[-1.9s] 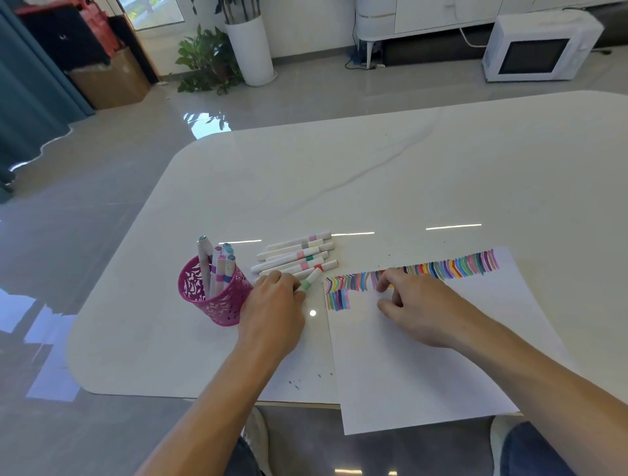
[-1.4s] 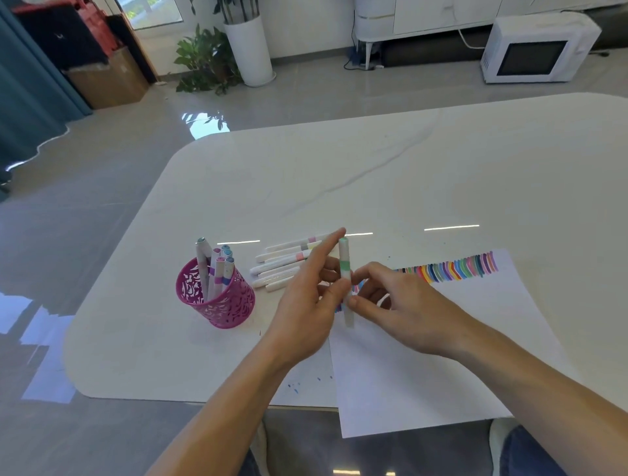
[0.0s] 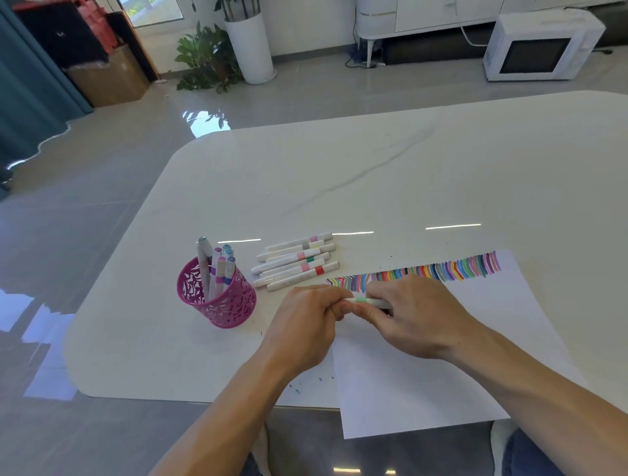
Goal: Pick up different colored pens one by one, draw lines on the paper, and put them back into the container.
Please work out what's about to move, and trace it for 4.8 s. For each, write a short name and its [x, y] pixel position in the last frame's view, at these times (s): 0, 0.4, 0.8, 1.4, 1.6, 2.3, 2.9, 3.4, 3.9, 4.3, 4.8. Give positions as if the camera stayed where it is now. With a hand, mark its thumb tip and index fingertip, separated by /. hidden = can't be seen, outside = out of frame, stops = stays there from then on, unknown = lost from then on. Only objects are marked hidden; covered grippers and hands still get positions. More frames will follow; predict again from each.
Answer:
white marker with light green band: [369, 301] [369, 304] [376, 300] [383, 277] [372, 295] [389, 293] [385, 297] [387, 298] [390, 298] [396, 273] [399, 252]
left hand: [343, 296]/[355, 300] [342, 299]/[356, 299] [338, 296]/[352, 293] [348, 325]/[354, 311] [352, 332]/[358, 318] [349, 327]/[356, 315] [349, 326]/[354, 314] [349, 327]/[353, 316] [348, 328]/[352, 315] [343, 311]/[347, 298] [328, 280]/[335, 272]
right hand: [350, 301]/[391, 313] [349, 303]/[390, 317] [352, 299]/[399, 313] [385, 273]/[360, 267] [384, 286]/[360, 276] [369, 292]/[377, 289] [366, 296]/[379, 296] [365, 297]/[381, 301] [370, 299]/[384, 307] [375, 273]/[381, 275] [398, 244]/[392, 255]

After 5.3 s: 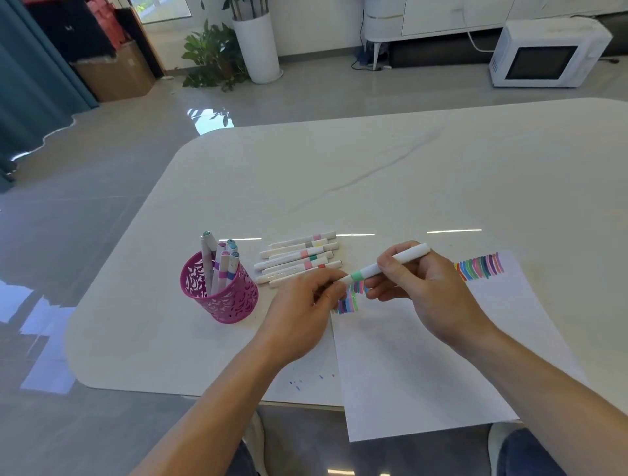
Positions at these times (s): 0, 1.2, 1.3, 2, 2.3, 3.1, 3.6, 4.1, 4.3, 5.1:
white marker with light green band: [381, 265] [379, 268] [378, 266] [205, 250] [213, 256] [219, 263] [222, 267] stops
white marker with red band: [305, 273] [305, 273] [305, 273] [305, 273] [305, 273] [305, 273] [305, 273] [300, 285] [304, 288] [365, 312]
left hand: [343, 282]/[355, 284] [335, 279]/[347, 282] [335, 273]/[341, 272] [183, 225]/[192, 213] [211, 241]/[214, 228] [255, 256]/[242, 238] [305, 287]/[316, 267] [304, 284]/[304, 275] [304, 283]/[304, 278] [363, 297]/[355, 260]
right hand: [382, 258]/[378, 266] [382, 263]/[374, 267] [384, 261]/[373, 266] [374, 284]/[373, 283] [374, 286]/[373, 284] [373, 288]/[373, 285] [390, 279]/[388, 286] [391, 275]/[386, 289] [389, 274]/[384, 289] [362, 285]/[353, 290]

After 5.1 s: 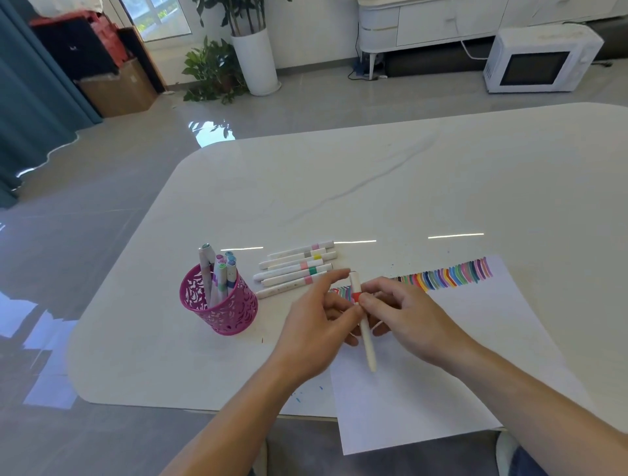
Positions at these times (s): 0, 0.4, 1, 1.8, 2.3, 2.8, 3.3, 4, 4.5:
white marker with red band: [363, 321] [367, 313] [375, 317] [383, 281] [387, 291] [387, 307] [382, 306] [387, 308] [392, 285]
left hand: [360, 306]/[352, 269] [359, 301]/[354, 291] [350, 307]/[351, 324] [344, 325]/[353, 315] [350, 340]/[364, 331] [349, 342]/[362, 332] [349, 340]/[361, 330] [349, 340]/[362, 329] [342, 323]/[352, 313]
right hand: [360, 294]/[351, 299] [358, 306]/[340, 298] [355, 318]/[375, 328] [381, 276]/[362, 268] [359, 289]/[360, 291] [366, 307]/[373, 305] [362, 306]/[371, 308] [361, 310]/[377, 317] [368, 285]/[371, 285]

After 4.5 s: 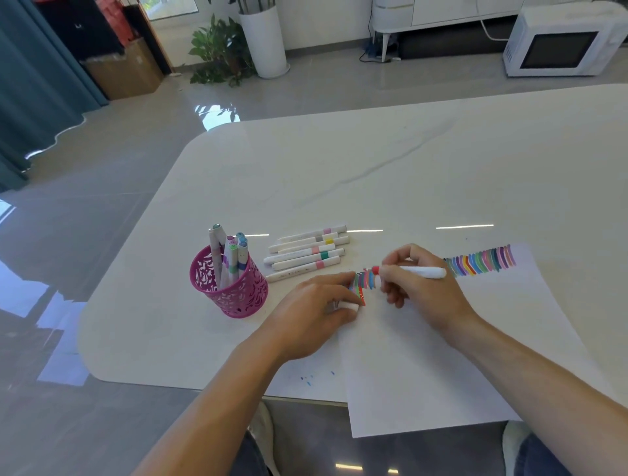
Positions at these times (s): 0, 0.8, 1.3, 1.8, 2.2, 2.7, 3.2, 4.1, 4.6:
white marker with red band: [408, 271] [405, 249] [379, 253] [364, 249] [255, 253] [223, 256] [231, 263] [231, 269] [231, 269]
white marker with pink band: [303, 269] [303, 269] [303, 269] [303, 269] [303, 269] [303, 269] [303, 269] [303, 269] [298, 283]
left hand: [355, 308]/[365, 299] [346, 275]/[358, 267] [332, 265]/[342, 281] [326, 265]/[336, 254] [247, 231]/[250, 219] [222, 239]/[219, 221] [236, 250]/[231, 237] [304, 275]/[308, 260] [308, 273]/[312, 269]
right hand: [383, 270]/[386, 270] [391, 246]/[388, 256] [370, 249]/[367, 257] [362, 258]/[351, 267] [380, 267]/[377, 263] [385, 270]/[383, 262] [387, 271]/[384, 262] [400, 281]/[393, 280] [395, 290]/[388, 288]

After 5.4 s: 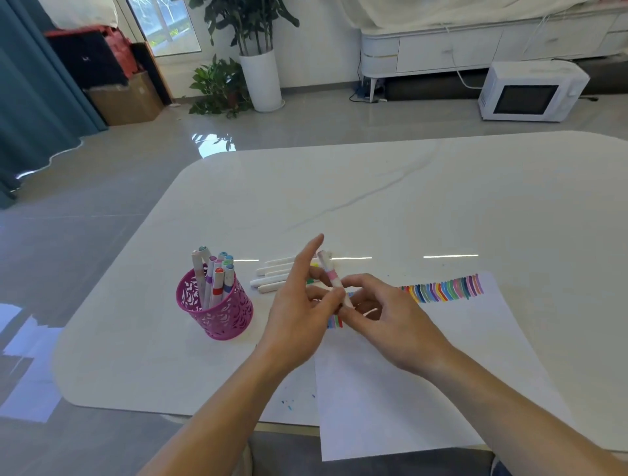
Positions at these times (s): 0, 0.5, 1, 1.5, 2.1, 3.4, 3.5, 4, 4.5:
white marker with pink band: [338, 285] [364, 307] [361, 305] [363, 308] [376, 290] [374, 311] [375, 312] [376, 312] [382, 306]
left hand: [337, 286]/[324, 235] [335, 298]/[352, 297] [331, 295]/[347, 297] [330, 298]/[346, 296] [338, 329]/[345, 319] [343, 339]/[353, 326] stops
right hand: [336, 300]/[334, 286] [347, 306]/[347, 305] [340, 300]/[364, 318] [338, 301]/[375, 325] [375, 280]/[357, 274] [351, 307]/[367, 309] [350, 307]/[368, 311] [352, 313]/[371, 316] [355, 310]/[374, 311]

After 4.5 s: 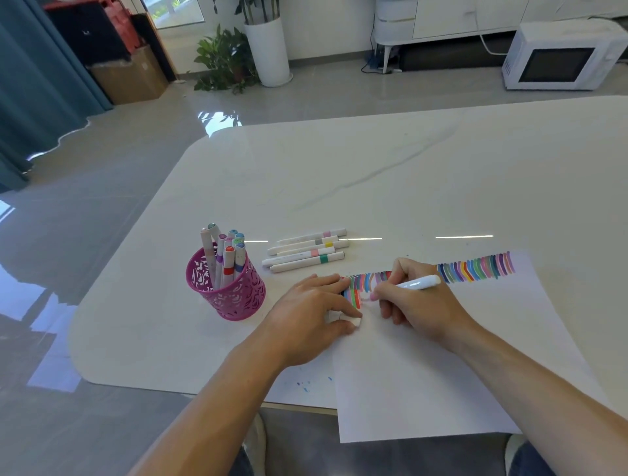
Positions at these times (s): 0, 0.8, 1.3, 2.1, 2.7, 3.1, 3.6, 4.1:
white marker with pink band: [404, 288] [411, 247] [402, 252] [387, 265] [312, 257] [220, 244] [220, 258] hidden
left hand: [359, 321]/[368, 308] [345, 275]/[351, 270] [342, 277]/[354, 268] [342, 277]/[356, 272] [292, 242]/[297, 234] [204, 217]/[207, 197] [238, 251]/[239, 242] [266, 260]/[253, 232]
right hand: [373, 291]/[393, 292] [398, 242]/[390, 255] [390, 247]/[386, 259] [380, 261]/[377, 268] [388, 267]/[384, 267] [379, 283]/[372, 283] [384, 284]/[376, 282] [385, 284]/[378, 287]

